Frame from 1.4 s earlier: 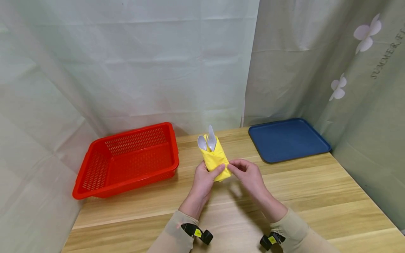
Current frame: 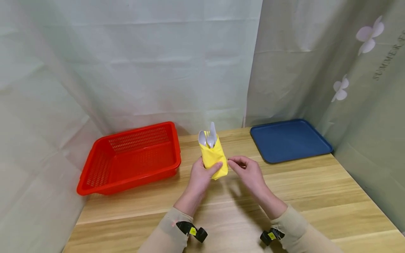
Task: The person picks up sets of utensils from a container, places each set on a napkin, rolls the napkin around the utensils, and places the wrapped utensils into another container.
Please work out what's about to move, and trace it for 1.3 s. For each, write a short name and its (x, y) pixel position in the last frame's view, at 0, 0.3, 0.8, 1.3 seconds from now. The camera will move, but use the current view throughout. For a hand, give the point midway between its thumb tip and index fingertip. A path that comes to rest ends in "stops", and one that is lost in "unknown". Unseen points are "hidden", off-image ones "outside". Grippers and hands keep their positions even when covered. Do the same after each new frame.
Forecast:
yellow napkin roll with plastic utensils: (213, 155) (207, 152) (197, 149) (185, 145)
left hand: (213, 160) (207, 159) (197, 155) (183, 151)
right hand: (222, 161) (220, 162) (214, 165) (199, 170)

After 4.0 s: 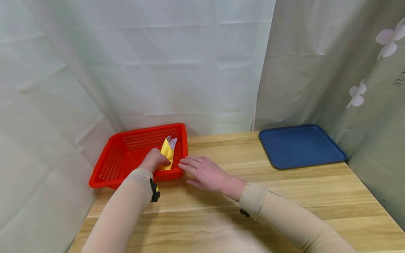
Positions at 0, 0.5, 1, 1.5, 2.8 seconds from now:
left hand: (159, 160) (161, 161) (164, 161) (168, 159) (163, 163)

